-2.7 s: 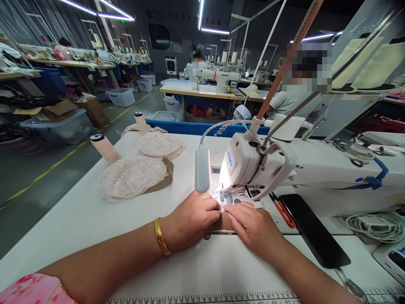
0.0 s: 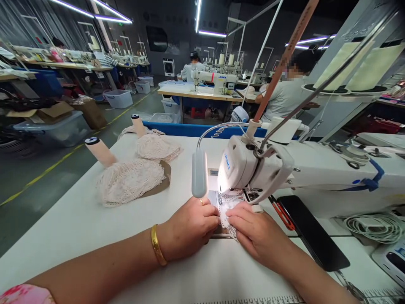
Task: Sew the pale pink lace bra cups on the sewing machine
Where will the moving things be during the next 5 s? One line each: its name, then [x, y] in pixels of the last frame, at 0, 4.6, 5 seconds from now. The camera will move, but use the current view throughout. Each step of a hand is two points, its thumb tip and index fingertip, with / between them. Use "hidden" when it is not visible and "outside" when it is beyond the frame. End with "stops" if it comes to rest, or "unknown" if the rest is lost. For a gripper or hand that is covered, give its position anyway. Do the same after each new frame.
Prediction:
pale pink lace bra cup: [228, 213] hidden [212, 257]
left hand: [216, 222]/[221, 227] [204, 247]/[197, 235] [211, 235]/[207, 230]

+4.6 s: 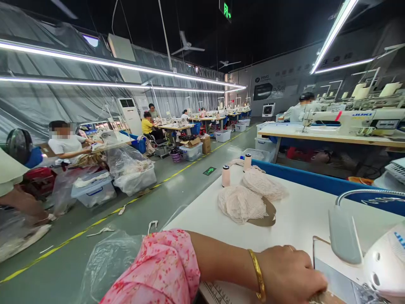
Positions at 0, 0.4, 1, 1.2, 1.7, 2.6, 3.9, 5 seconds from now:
left hand: outside/[315, 298] outside outside outside outside outside outside outside

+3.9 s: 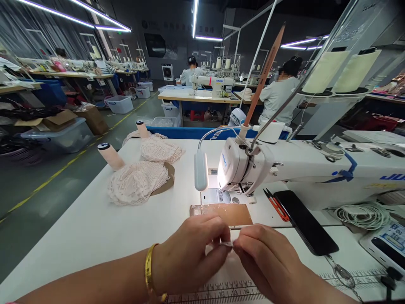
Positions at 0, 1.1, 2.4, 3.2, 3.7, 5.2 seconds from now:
pale pink lace bra cup: [227, 258] [224, 232] [223, 217] [222, 200] [224, 200] [226, 203]
left hand: [224, 245]/[226, 250] [217, 211]/[219, 215] [218, 243]/[213, 228] [211, 207]/[215, 211] [224, 215]/[215, 216] [221, 203]/[220, 212]
right hand: [243, 249]/[234, 252] [231, 210]/[222, 208] [226, 238]/[224, 221] [232, 199]/[230, 204] [234, 199]/[231, 204] [222, 218]/[222, 202]

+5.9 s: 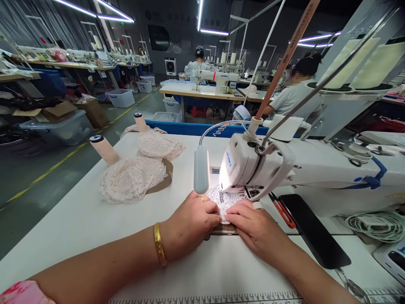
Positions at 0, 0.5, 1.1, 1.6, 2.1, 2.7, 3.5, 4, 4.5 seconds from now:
pale pink lace bra cup: [223, 204] [223, 199] [220, 190] [219, 191] [222, 224] [223, 216] [223, 205] [223, 200] [221, 191]
left hand: [216, 219]/[222, 225] [214, 214]/[221, 218] [216, 203]/[218, 210] [217, 209]/[208, 206] [217, 217]/[217, 219] [216, 210]/[220, 214] [215, 224]/[220, 231] [211, 220]/[214, 226] [215, 203]/[217, 211]
right hand: [237, 219]/[223, 221] [240, 217]/[224, 215] [240, 211]/[226, 201] [239, 211]/[225, 203] [239, 218]/[226, 222] [243, 215]/[226, 213] [238, 222]/[229, 228] [239, 217]/[224, 215] [240, 211]/[224, 198]

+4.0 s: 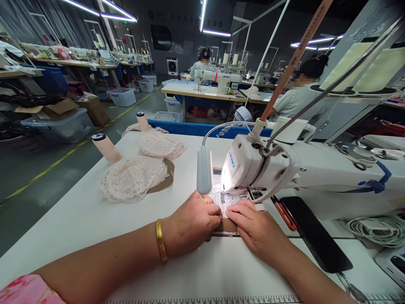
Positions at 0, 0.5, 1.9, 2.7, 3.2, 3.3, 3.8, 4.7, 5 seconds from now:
pale pink lace bra cup: [224, 201] [222, 192] [204, 232] [221, 246] [220, 247] [220, 247] [223, 250] [223, 261] [232, 274]
left hand: [212, 221]/[215, 227] [216, 204]/[218, 212] [202, 195]/[202, 192] [219, 212]/[227, 210] [221, 211]/[227, 216] [222, 212]/[226, 217] [225, 213]/[231, 219] [225, 222]/[232, 230] [235, 241]/[240, 250]
right hand: [241, 218]/[225, 217] [241, 212]/[226, 199] outside [233, 217]/[229, 222] [233, 219]/[230, 224] [232, 220]/[230, 222] [239, 223]/[234, 224] [242, 232]/[237, 236] [253, 251]/[250, 259]

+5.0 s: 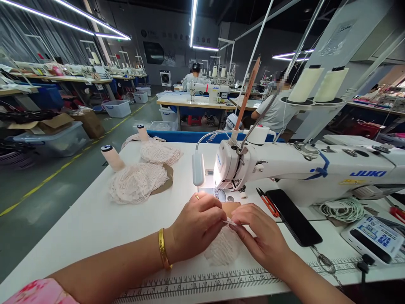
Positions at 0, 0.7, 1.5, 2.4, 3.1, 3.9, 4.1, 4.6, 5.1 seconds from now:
pale pink lace bra cup: [222, 243] [228, 234] [224, 220] [224, 212] [225, 212] [222, 201] [221, 205] [222, 200] [223, 199]
left hand: [224, 220]/[228, 226] [216, 209]/[214, 214] [219, 216]/[220, 210] [221, 217]/[219, 208] [215, 210]/[220, 208] [216, 203]/[215, 210] [213, 212]/[215, 216] [213, 207]/[216, 210] [211, 205]/[214, 209]
right hand: [237, 227]/[234, 230] [222, 203]/[226, 208] [229, 206]/[219, 204] [229, 201]/[219, 198] [222, 219]/[220, 208] [225, 210]/[222, 213] [224, 219]/[220, 218] [225, 211]/[219, 209] [226, 208]/[219, 206]

